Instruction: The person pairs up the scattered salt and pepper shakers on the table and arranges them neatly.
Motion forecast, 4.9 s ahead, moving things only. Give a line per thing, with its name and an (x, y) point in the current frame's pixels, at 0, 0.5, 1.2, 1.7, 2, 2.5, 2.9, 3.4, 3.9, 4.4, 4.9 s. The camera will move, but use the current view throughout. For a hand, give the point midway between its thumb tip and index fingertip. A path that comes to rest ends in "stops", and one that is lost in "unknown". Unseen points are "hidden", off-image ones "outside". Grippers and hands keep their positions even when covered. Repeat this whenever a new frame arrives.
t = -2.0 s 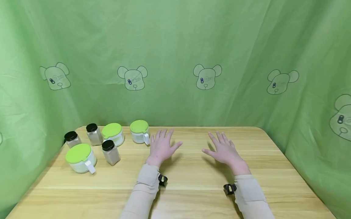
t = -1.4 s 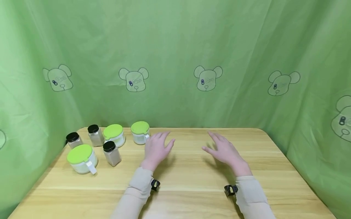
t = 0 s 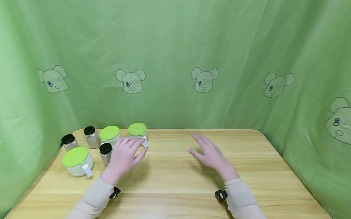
left hand: (155, 144) (146, 141) (135, 135) (129, 134) (128, 135) (125, 138) (123, 141) (122, 146) (120, 149) stops
right hand: (198, 141) (194, 143) (186, 148) (175, 152) (168, 150) (159, 144) (156, 140) (153, 138) (153, 133) (151, 127) (147, 126)

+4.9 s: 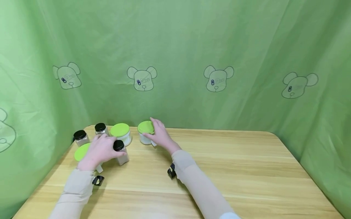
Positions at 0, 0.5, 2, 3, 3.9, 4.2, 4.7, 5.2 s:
glass shaker with black lid: (121, 153) (123, 152) (130, 151) (136, 148) (148, 147) (152, 147) (159, 147) (165, 147)
seasoning jar with green lid and white handle: (146, 133) (146, 132) (155, 133) (164, 135) (177, 139) (180, 140) (188, 143) (197, 144)
left hand: (131, 148) (134, 148) (141, 147) (146, 145) (158, 143) (163, 143) (169, 143) (176, 143)
right hand: (156, 125) (155, 126) (163, 128) (172, 130) (185, 134) (188, 135) (196, 137) (206, 139)

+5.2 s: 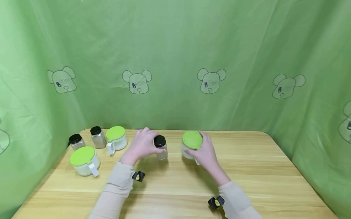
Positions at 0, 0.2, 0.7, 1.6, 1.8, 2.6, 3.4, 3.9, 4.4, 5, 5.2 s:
glass shaker with black lid: (161, 148) (164, 148) (170, 148) (185, 147) (188, 148) (199, 147) (213, 150) (220, 152) (224, 152) (234, 157) (238, 159)
seasoning jar with green lid and white handle: (192, 145) (195, 146) (203, 147) (218, 151) (223, 152) (233, 153) (247, 155) (251, 156) (256, 156) (259, 156) (260, 156)
left hand: (171, 144) (174, 144) (180, 144) (195, 143) (199, 143) (209, 142) (224, 147) (231, 148) (236, 149) (246, 153) (250, 156)
right hand: (200, 139) (203, 140) (210, 142) (227, 145) (231, 146) (242, 147) (255, 149) (261, 149) (265, 149) (268, 149) (269, 150)

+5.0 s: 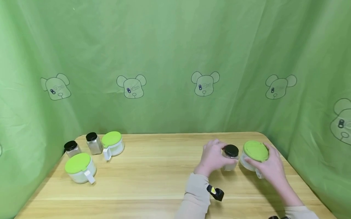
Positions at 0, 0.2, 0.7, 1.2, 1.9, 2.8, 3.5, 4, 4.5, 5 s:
glass shaker with black lid: (230, 158) (234, 160) stops
seasoning jar with green lid and white handle: (254, 156) (256, 156) (258, 158) (258, 159) (257, 160) stops
left hand: (241, 153) (245, 156) (250, 160) (249, 158) (247, 155) (247, 157) (248, 156) (247, 155) (248, 156) (248, 152)

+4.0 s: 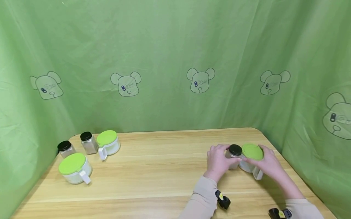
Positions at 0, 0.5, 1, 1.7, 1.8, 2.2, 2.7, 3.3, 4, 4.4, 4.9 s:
left hand: (243, 151) (244, 151) (243, 148) (237, 143) (235, 143) (226, 145) (213, 149) (199, 156) (184, 159) (174, 160) (162, 156)
right hand: (260, 151) (260, 151) (261, 148) (268, 140) (268, 140) (265, 140) (255, 142) (240, 147) (227, 152) (221, 154) (215, 154)

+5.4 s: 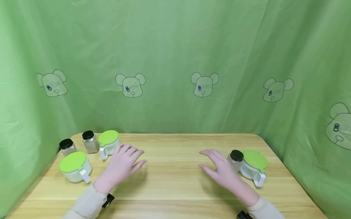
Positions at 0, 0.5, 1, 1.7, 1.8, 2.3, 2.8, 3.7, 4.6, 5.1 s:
left hand: (153, 155) (143, 148) (133, 142) (111, 135) (108, 134) (92, 131) (82, 131) (75, 137) (75, 140) (77, 141)
right hand: (208, 157) (196, 157) (186, 158) (173, 159) (171, 160) (161, 162) (152, 164) (135, 164) (109, 168) (97, 163)

